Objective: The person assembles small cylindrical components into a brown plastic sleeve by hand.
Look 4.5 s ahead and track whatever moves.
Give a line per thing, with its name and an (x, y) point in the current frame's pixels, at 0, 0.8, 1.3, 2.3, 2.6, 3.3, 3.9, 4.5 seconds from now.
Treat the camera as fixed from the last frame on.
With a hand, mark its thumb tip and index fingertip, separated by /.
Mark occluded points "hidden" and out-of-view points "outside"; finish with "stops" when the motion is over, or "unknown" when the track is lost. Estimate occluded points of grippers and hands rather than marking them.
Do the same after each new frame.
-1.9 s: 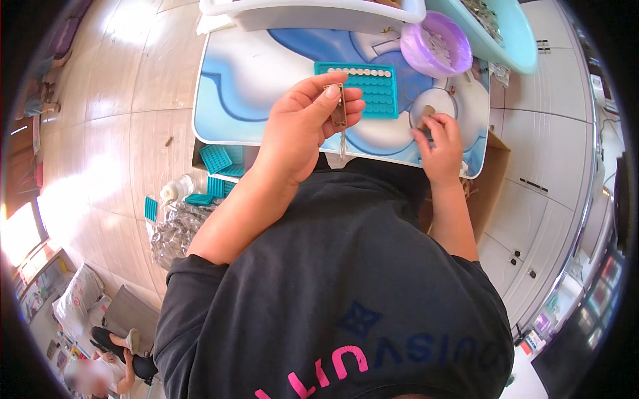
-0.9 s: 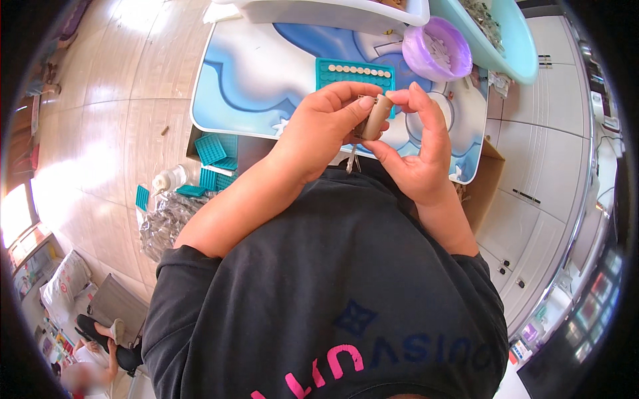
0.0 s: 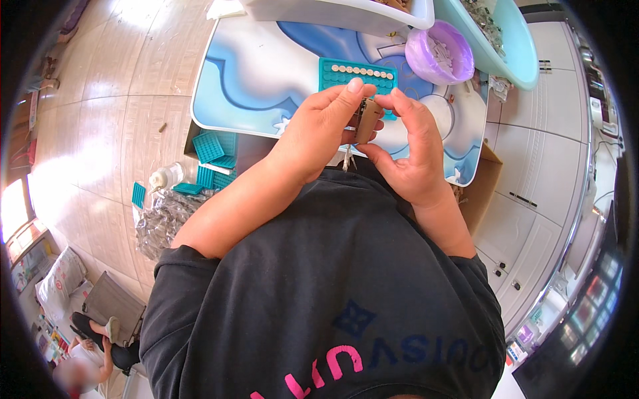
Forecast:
brown sleeve half with wired LED: (359, 119) (366, 117) (393, 109) (381, 110) (387, 114) (377, 112) (373, 123) (364, 120)
brown plastic sleeve cover: (368, 122) (372, 117) (395, 115) (381, 112) (388, 116) (378, 111) (374, 123) (364, 119)
left hand: (352, 80)/(377, 92) (370, 124)/(362, 72) (379, 132)/(378, 106) (360, 100)/(372, 90) (368, 122)/(378, 108) (371, 123)/(366, 111) (370, 116)/(377, 120) (365, 98)/(377, 101)
right hand: (364, 148)/(389, 92) (380, 129)/(390, 89) (412, 120)/(409, 96) (404, 97)/(389, 113) (407, 97)/(394, 118) (402, 102)/(389, 112) (425, 88)/(423, 75) (439, 51)/(441, 49)

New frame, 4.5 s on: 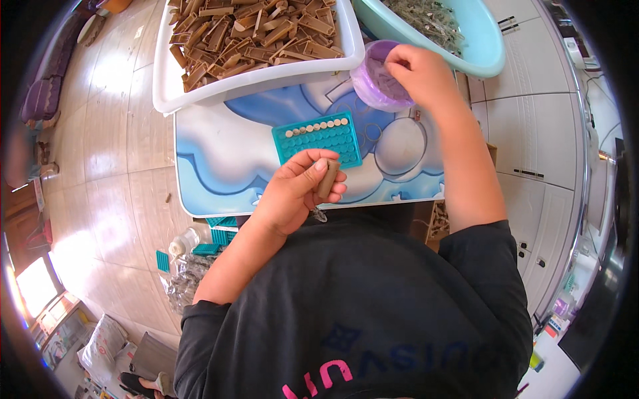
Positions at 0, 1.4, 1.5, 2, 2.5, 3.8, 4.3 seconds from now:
brown sleeve half with wired LED: (327, 180) (334, 183) (335, 183) (336, 186) (335, 187) (360, 188) (422, 173)
brown plastic sleeve cover: (327, 179) (334, 183) (335, 183) (336, 186) (335, 187) (360, 188) (422, 173)
left hand: (322, 159)/(336, 154) (326, 164)/(347, 161) (327, 164)/(345, 162) (328, 165)/(346, 164) (327, 167)/(349, 165) (344, 147)/(350, 166) outside
right hand: (389, 71)/(391, 66) (361, 178)/(359, 168) (361, 182)/(356, 170) (352, 178)/(358, 175) (349, 178)/(355, 175) (372, 179)/(367, 161) (440, 157)/(416, 144)

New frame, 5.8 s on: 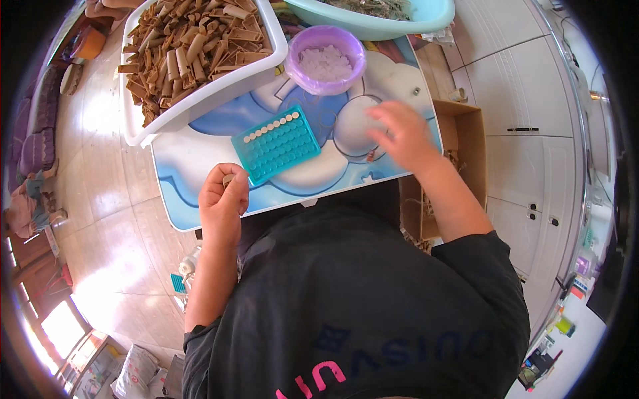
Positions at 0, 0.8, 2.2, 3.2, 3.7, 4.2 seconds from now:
brown plastic sleeve half: (229, 181) (355, 124) hidden hidden hidden (268, 179)
wired LED strip with switch: hidden (390, 119) (427, 80) (293, 249) (288, 238) (293, 216)
wired LED strip with switch: hidden (375, 113) (382, 115) (384, 139) (384, 152) (384, 152)
left hand: (241, 173)/(242, 173) (382, 122)/(377, 114) (396, 141)/(391, 127) (296, 185)/(313, 189) (278, 177)/(291, 182) (255, 167)/(267, 162)
right hand: (369, 135)/(367, 120) (404, 126)/(404, 126) (436, 100)/(436, 101) (308, 172)/(309, 167) (299, 171)/(302, 170) (290, 169)/(291, 165)

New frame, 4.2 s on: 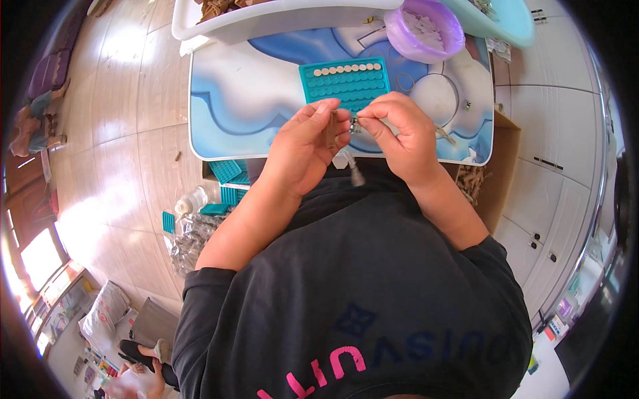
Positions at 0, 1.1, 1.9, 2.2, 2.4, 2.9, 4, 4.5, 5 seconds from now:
brown plastic sleeve half: (332, 122) (327, 124) (324, 121) (325, 121) (322, 121) (306, 117) (301, 107) stops
wired LED strip with switch: (354, 170) (341, 174) (330, 171) (330, 170) (324, 170) (309, 167) (315, 153) stops
silver button battery: (318, 72) (318, 72) (318, 72) (318, 72) (318, 72) (317, 73) (298, 95) stops
silver button battery: (326, 71) (326, 71) (326, 71) (326, 71) (326, 71) hidden hidden (325, 76) (294, 93)
left hand: (322, 105)/(335, 104) (318, 107)/(334, 101) (313, 103)/(326, 94) (311, 105)/(326, 97) (311, 104)/(324, 98) (298, 105)/(311, 97) (291, 95)/(304, 88) stops
right hand: (365, 117)/(368, 114) (345, 129)/(357, 124) (331, 147)/(329, 134) (335, 131)/(335, 121) (333, 132)/(332, 123) (331, 77)/(331, 70) (333, 73)/(336, 66) (332, 77)/(335, 71) (306, 99)/(310, 92)

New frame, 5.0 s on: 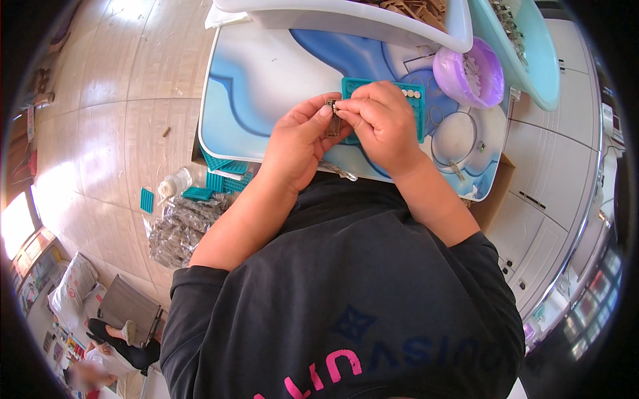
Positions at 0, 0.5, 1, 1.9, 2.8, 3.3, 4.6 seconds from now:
brown plastic sleeve half: (332, 118) (335, 117) (334, 118) (322, 123) (364, 141) (379, 150) (387, 164)
wired LED strip with switch: (340, 172) (340, 172) (339, 172) (317, 179) (358, 193) (370, 199) (370, 207)
silver button battery: hidden (375, 92) (335, 106) hidden hidden hidden hidden
brown plastic sleeve cover: hidden hidden hidden hidden (446, 147) (422, 150) (409, 163)
left hand: (327, 104)/(340, 97) (327, 103)/(339, 96) (327, 103)/(342, 97) (317, 105)/(332, 103) (363, 123)/(371, 118) (380, 134)/(391, 126) (393, 148)/(402, 146)
right hand: (343, 112)/(350, 107) (378, 94)/(381, 88) (347, 105)/(355, 103) (382, 0)/outside (430, 144)/(449, 140) (427, 167)/(447, 134) (406, 183)/(417, 144)

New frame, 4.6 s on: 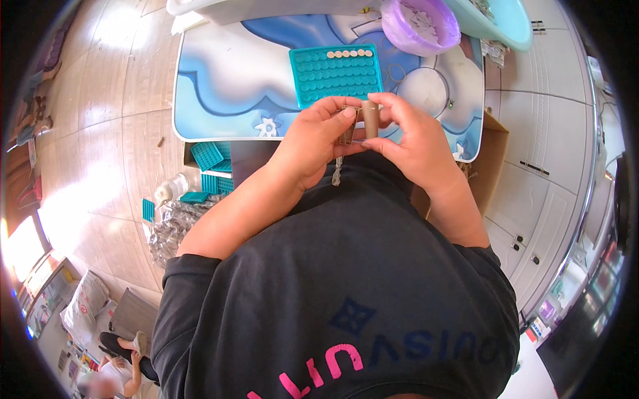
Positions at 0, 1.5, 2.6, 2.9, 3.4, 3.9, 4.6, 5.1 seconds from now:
brown plastic sleeve half: (348, 125) (347, 107) (360, 104) (346, 113) (336, 91) (345, 95) (349, 102) (344, 105)
wired LED strip with switch: (337, 172) (333, 168) (320, 162) (316, 160) (325, 150) (343, 149) (346, 154) (343, 154)
brown plastic sleeve cover: (370, 120) (350, 104) (362, 103) (347, 114) (337, 92) (345, 95) (349, 103) (344, 105)
small clear plastic tab: hidden hidden hidden hidden hidden (429, 25) (365, 82) (370, 84)
left hand: (350, 107)/(363, 106) (355, 108)/(358, 90) (348, 114)/(345, 103) (341, 94)/(354, 100) (321, 75)/(347, 77) (333, 77)/(354, 77) (341, 83)/(358, 85) (332, 86)/(352, 87)
right hand: (371, 141)/(373, 97) (346, 137)/(357, 92) (378, 103)/(374, 90) (376, 90)/(372, 82) (414, 24)/(412, 19) (437, 30)/(434, 24) (376, 85)/(375, 79) (378, 89)/(381, 88)

